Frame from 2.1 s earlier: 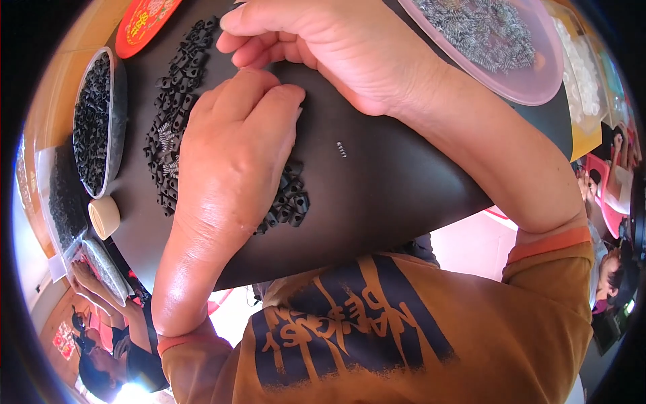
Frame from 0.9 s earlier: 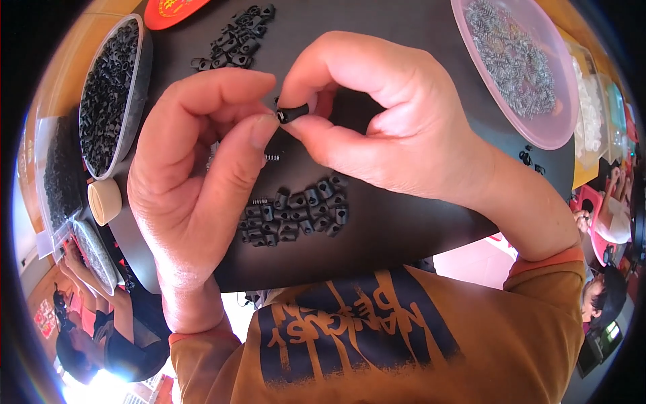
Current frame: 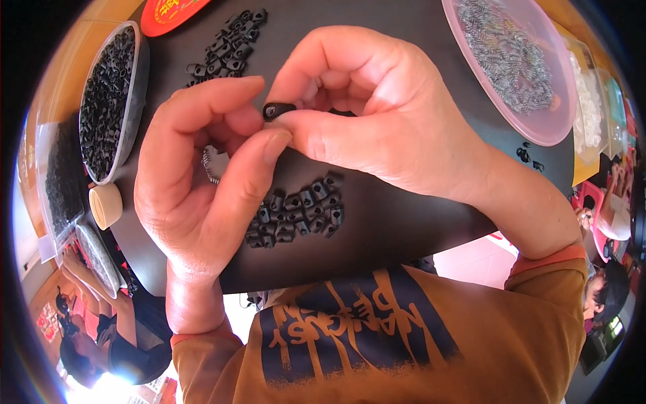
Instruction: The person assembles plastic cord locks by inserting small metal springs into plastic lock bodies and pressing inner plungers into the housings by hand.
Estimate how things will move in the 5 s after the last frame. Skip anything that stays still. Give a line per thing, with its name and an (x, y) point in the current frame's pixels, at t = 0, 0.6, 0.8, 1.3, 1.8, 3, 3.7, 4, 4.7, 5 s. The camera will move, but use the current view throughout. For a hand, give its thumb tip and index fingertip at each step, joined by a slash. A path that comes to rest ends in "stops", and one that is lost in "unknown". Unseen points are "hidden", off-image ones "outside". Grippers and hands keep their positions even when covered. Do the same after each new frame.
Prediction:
black cord lock body: (280, 110) (306, 25) (299, 31) (282, 69) (280, 93) (277, 113) (294, 107) (284, 102) (279, 104) (275, 102)
small metal spring: (271, 111) (274, 92) (276, 86) (280, 68) (274, 93) hidden hidden hidden hidden hidden
black cord lock plunger: (277, 106) (277, 106) (275, 106) (249, 101) (233, 104) (260, 115) (269, 119) (255, 115) (259, 103) (260, 104)
left hand: (263, 136)/(251, 86) (239, 109)/(246, 90) (268, 117)/(273, 95) (256, 113)/(247, 92) (223, 105)/(234, 68) (239, 121)/(248, 90) (257, 119)/(279, 95) (251, 116)/(268, 91) (265, 133)/(266, 73) (272, 128)/(263, 72)
right hand: (286, 134)/(288, 114) (311, 34)/(307, 30) (307, 41)/(302, 36) (299, 80)/(296, 63) (288, 116)/(284, 98) (283, 131)/(291, 124) (309, 120)/(302, 106) (301, 104)/(291, 97) (313, 80)/(285, 84) (296, 97)/(272, 105)

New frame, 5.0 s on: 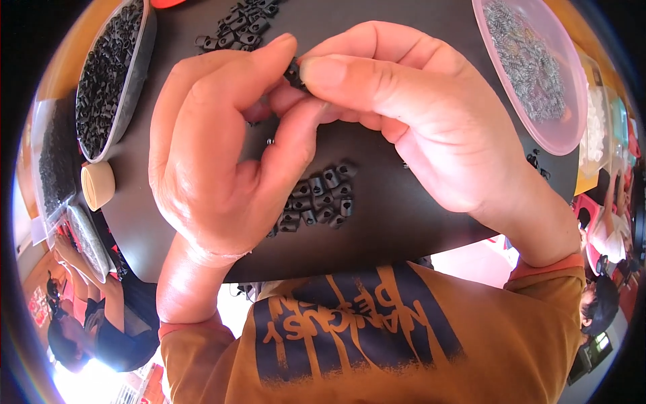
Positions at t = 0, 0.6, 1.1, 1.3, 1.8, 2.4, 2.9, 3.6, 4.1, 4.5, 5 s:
black cord lock body: (298, 77) (281, 93) (287, 97) (274, 99) (274, 105) (276, 100) (276, 92) (287, 93) hidden hidden hidden
black cord lock plunger: (292, 70) (278, 82) (283, 91) (265, 91) (267, 90) (255, 99) (260, 93) (260, 92) (263, 95) (270, 113) (271, 120)
left hand: (287, 106)/(289, 42) (287, 115)/(275, 52) (282, 112)/(288, 61) (251, 107)/(275, 57) (248, 114)/(258, 70) (234, 119)/(220, 75) (241, 110)/(236, 66) (236, 109)/(240, 69) (240, 107)/(240, 72) (244, 113)/(236, 85) (243, 120)/(247, 80)
right hand: (325, 72)/(294, 79) (315, 96)/(287, 94) (306, 99)/(287, 112) (297, 88)/(279, 110) (293, 96)/(283, 116) (308, 86)/(287, 91) (310, 81)/(286, 85) (316, 104)/(312, 80) unknown

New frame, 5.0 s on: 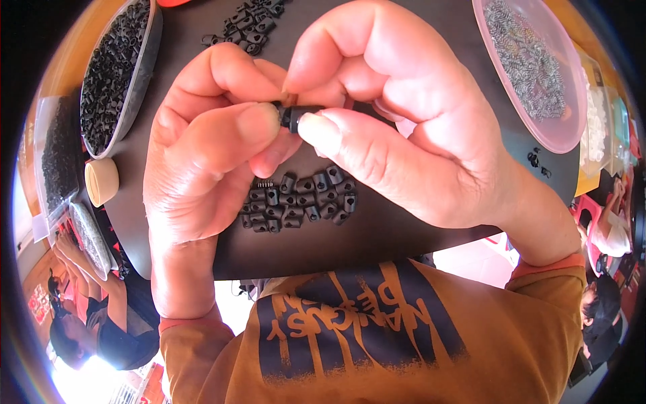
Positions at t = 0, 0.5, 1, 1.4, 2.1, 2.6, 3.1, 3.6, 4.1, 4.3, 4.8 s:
black cord lock body: hidden (316, 104) (322, 104) (314, 82) (308, 104) (310, 93) (280, 58) hidden hidden hidden hidden
black cord lock plunger: (283, 114) (302, 104) (312, 104) hidden hidden (303, 79) (268, 44) hidden hidden hidden hidden
left hand: (256, 113)/(259, 75) (279, 114)/(277, 106) (293, 114)/(293, 96) (285, 129)/(297, 64) (302, 129)/(297, 69) (297, 112)/(301, 53) (291, 73)/(277, 20) unknown

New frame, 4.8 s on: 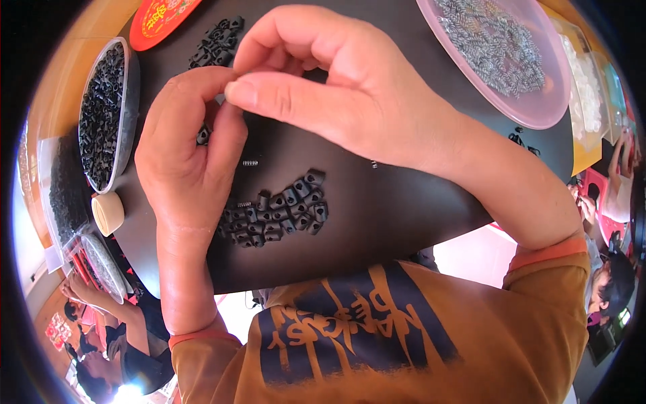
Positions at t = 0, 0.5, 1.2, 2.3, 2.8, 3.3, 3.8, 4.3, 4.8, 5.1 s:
black cord lock body: hidden hidden (260, 53) (261, 110) (265, 128) (280, 119) (292, 111) (297, 83) (303, 58) (302, 44)
small metal spring: (374, 164) (374, 164) hidden (216, 128) (236, 133) (251, 124) (263, 118) (272, 89) (280, 66) (277, 67)
left hand: (233, 99)/(235, 78) (271, 121)/(264, 107) (338, 160)/(347, 145) (193, 111)/(203, 83) (219, 117)/(224, 91) (249, 133)/(246, 102) (287, 125)/(274, 91) (296, 116)/(294, 117) (165, 100)/(170, 96) (198, 101)/(198, 92)
right hand: (251, 90)/(264, 71) (274, 26)/(270, 36) (266, 26)/(254, 45) (266, 121)/(247, 98) (267, 145)/(245, 90) (262, 140)/(251, 86) (321, 114)/(256, 52) (327, 108)/(282, 54) (303, 81)/(298, 73) (300, 61)/(296, 63)

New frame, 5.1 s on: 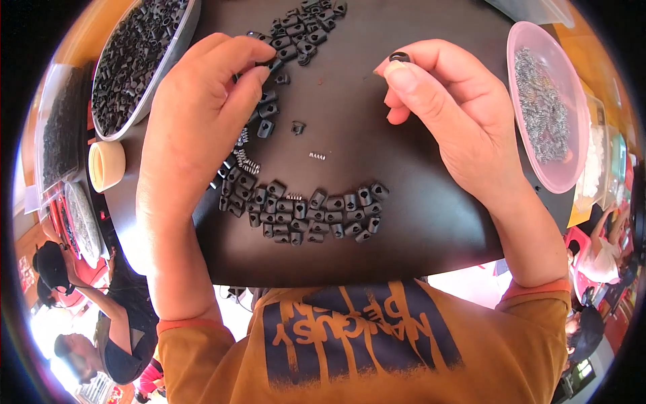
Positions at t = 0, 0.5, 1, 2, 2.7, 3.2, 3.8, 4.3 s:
black cord lock body: (400, 58) (386, 72) (369, 96) (364, 120) (363, 119) (363, 119) (362, 131) (358, 125)
small metal spring: (389, 71) (383, 71) (364, 96) hidden hidden hidden hidden hidden
black cord lock plunger: (282, 79) (286, 79) (317, 74) (358, 112) (347, 109) (354, 107) (346, 125) (346, 120)
left hand: (258, 70)/(260, 60) (276, 86)/(282, 74) (301, 79)/(309, 63) (340, 104)/(359, 82) (332, 101)/(337, 89) (335, 104)/(348, 89) (325, 116)/(338, 102) (317, 138)/(346, 105)
right hand: (399, 73)/(382, 72) (386, 95)/(372, 90) (372, 121)/(366, 112) (364, 149)/(375, 128) (363, 148)/(371, 124) (361, 140)/(375, 123) (356, 159)/(370, 137) (362, 152)/(372, 136)

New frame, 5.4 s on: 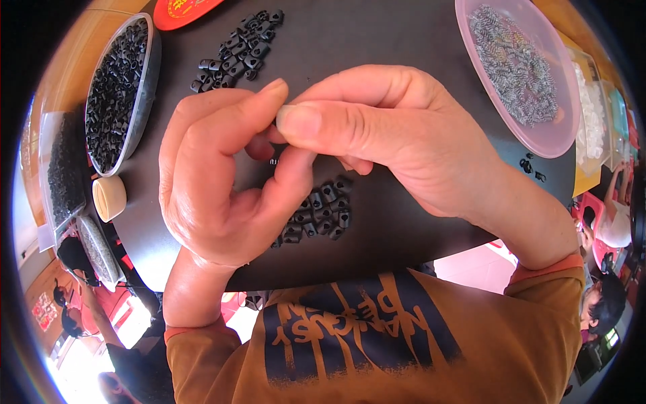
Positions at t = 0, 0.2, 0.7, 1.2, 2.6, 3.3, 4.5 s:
black cord lock body: (286, 125) (284, 124) (285, 114) (287, 103) (286, 143) (293, 118) hidden
black cord lock plunger: (277, 114) (276, 112) hidden hidden (272, 137) (284, 116) hidden
left hand: (286, 141)/(279, 88) (281, 140)/(271, 88) (287, 153)/(292, 93) (303, 145)/(285, 86) (252, 141)/(270, 118) (272, 156)/(283, 97) (277, 136)/(273, 94)
right hand: (292, 111)/(276, 141) (296, 103)/(276, 141) (302, 128)/(283, 162) (292, 118)/(274, 160) (288, 165)/(313, 163) (297, 140)/(309, 148) (287, 121)/(274, 170)

